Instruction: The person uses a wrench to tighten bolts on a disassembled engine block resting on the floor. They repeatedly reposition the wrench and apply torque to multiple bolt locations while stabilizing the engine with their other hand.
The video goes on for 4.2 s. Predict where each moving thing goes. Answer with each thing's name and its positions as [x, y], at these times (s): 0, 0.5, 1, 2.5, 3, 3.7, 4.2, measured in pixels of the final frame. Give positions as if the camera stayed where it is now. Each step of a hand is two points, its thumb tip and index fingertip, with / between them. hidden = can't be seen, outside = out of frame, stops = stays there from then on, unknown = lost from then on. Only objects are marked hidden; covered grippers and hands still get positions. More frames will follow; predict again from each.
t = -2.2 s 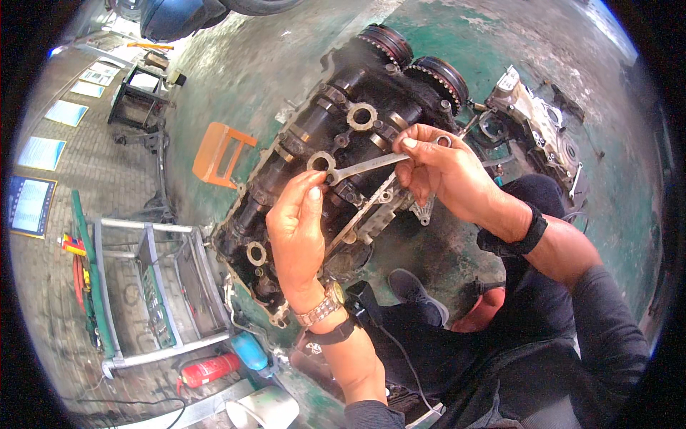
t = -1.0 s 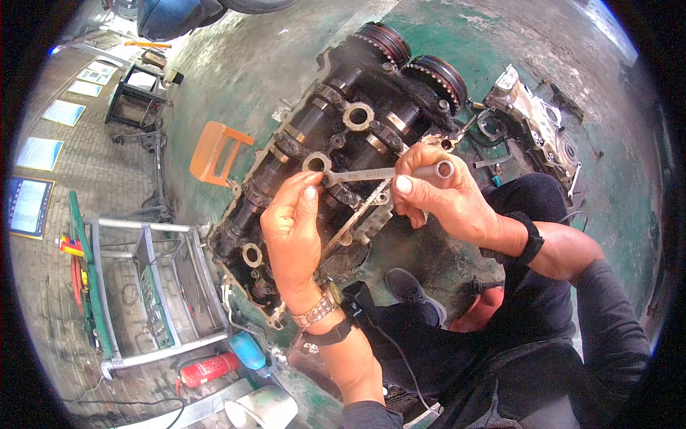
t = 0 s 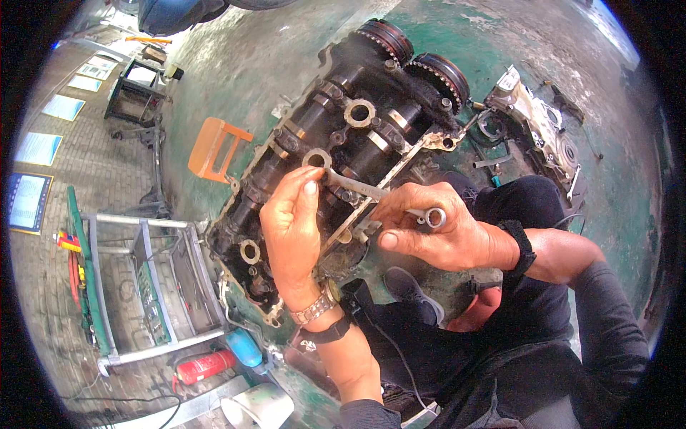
silver open-end wrench with socket end: [378, 194] [371, 204] [373, 199] [385, 148] [388, 160] [386, 172] [384, 183]
right hand: [379, 246]/[376, 217] [373, 266]/[362, 237] [375, 239]/[361, 206] [410, 118]/[394, 135] [412, 137]/[397, 151] [404, 157]/[390, 167] [401, 173]/[385, 179]

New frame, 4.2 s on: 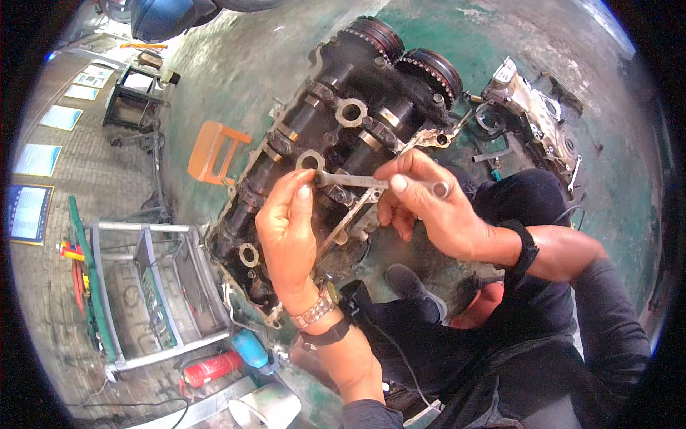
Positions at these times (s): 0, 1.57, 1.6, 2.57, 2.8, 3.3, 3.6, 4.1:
silver open-end wrench with socket end: [378, 183] [372, 198] [373, 198] [373, 205] [371, 207] [367, 214] [364, 214] [382, 173]
left hand: [305, 187]/[310, 173] [316, 189]/[315, 173] [317, 188]/[315, 174] [315, 185]/[316, 172] [316, 185]/[316, 171] [315, 186]/[316, 170] [314, 186]/[315, 171] [322, 195]/[311, 166]
right hand: [394, 173]/[379, 179] [376, 231]/[387, 237] [376, 233]/[388, 236] [372, 256]/[400, 248] [368, 262]/[390, 254] [359, 273]/[375, 262] [362, 271]/[366, 258] [399, 186]/[390, 152]

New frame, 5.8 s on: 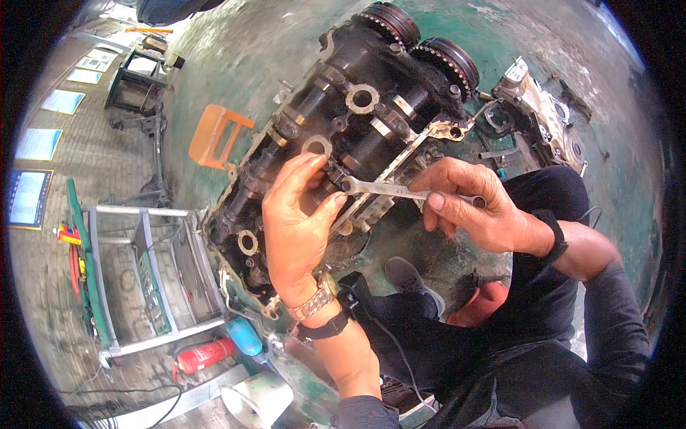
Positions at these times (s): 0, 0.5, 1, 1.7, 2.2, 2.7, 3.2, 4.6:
silver open-end wrench with socket end: [407, 193] [409, 195] [405, 207] [392, 227] [378, 236] [419, 180] [418, 194] [408, 182]
left hand: [341, 199]/[325, 157] [340, 200]/[326, 156] [335, 190]/[325, 157] stops
right hand: [431, 195]/[414, 191] [427, 232]/[425, 223] [420, 260]/[420, 252] [396, 302]/[399, 284] [377, 306]/[373, 288] [435, 256]/[420, 219] [453, 235]/[434, 229] [433, 160]/[405, 178]

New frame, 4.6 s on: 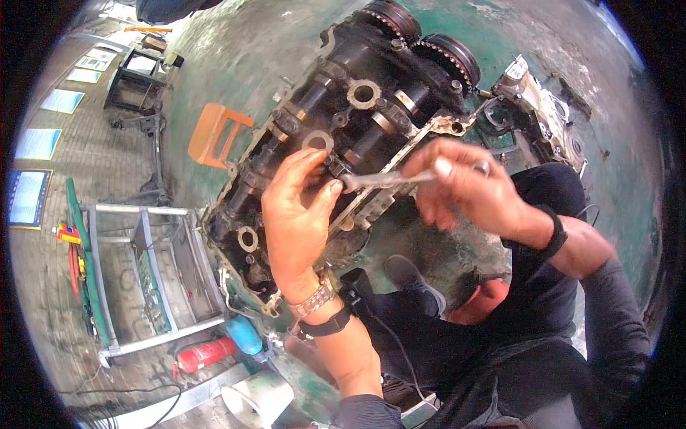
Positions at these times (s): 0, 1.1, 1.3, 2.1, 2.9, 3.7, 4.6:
silver open-end wrench with socket end: [409, 177] [411, 172] [412, 176] [411, 178] [406, 204] [386, 225] [380, 230]
right hand: [435, 155]/[406, 173] [437, 150]/[415, 166] [439, 156]/[415, 174] [431, 190]/[415, 181] [420, 262]/[407, 232] [389, 302]/[395, 282] [382, 301]/[385, 280]

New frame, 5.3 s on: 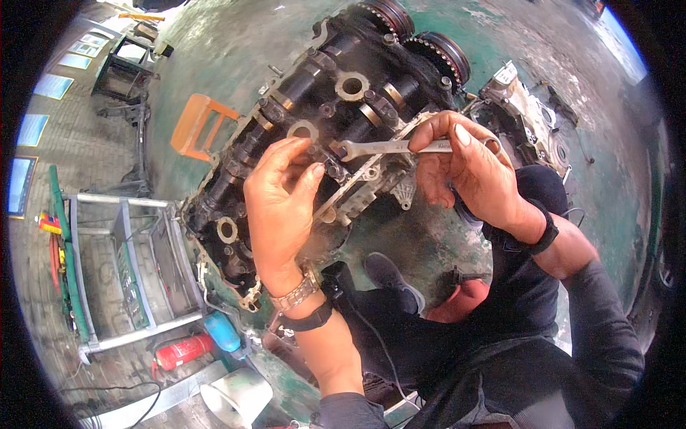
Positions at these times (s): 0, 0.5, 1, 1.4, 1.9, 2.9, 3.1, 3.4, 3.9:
silver open-end wrench with socket end: [413, 147] [395, 151] [379, 153] [382, 154] [387, 147] [380, 160] stops
left hand: [318, 170]/[308, 142] [319, 171]/[308, 143] [297, 181]/[286, 147] [296, 181]/[289, 149] [298, 181]/[287, 150] [306, 173]/[297, 153] stops
right hand: [456, 122]/[412, 150] [426, 113]/[393, 146] [397, 120]/[378, 145] [396, 125]/[379, 149] [406, 110]/[389, 140] [408, 133]/[387, 152] [410, 138]/[387, 156] [407, 144]/[398, 167] [409, 146]/[406, 171]

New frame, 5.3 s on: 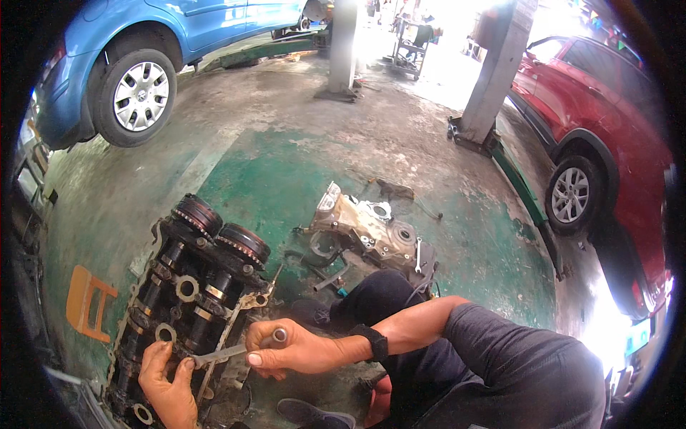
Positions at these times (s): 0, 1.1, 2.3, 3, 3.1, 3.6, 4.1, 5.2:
silver open-end wrench with socket end: [234, 351] [239, 363] [242, 373] stops
left hand: [188, 357]/[174, 347] [188, 357]/[170, 343] [179, 360]/[174, 347] [179, 362]/[174, 345] [173, 358]/[170, 345] [176, 358]/[175, 350] [179, 359]/[174, 347] [186, 357]/[176, 347]
right hand: [249, 358]/[258, 360] [268, 388]/[264, 383] [275, 411]/[275, 403] [275, 414]/[270, 405] [277, 416]/[269, 405] [278, 417]/[255, 403] [273, 414]/[280, 398] [273, 412]/[282, 396]

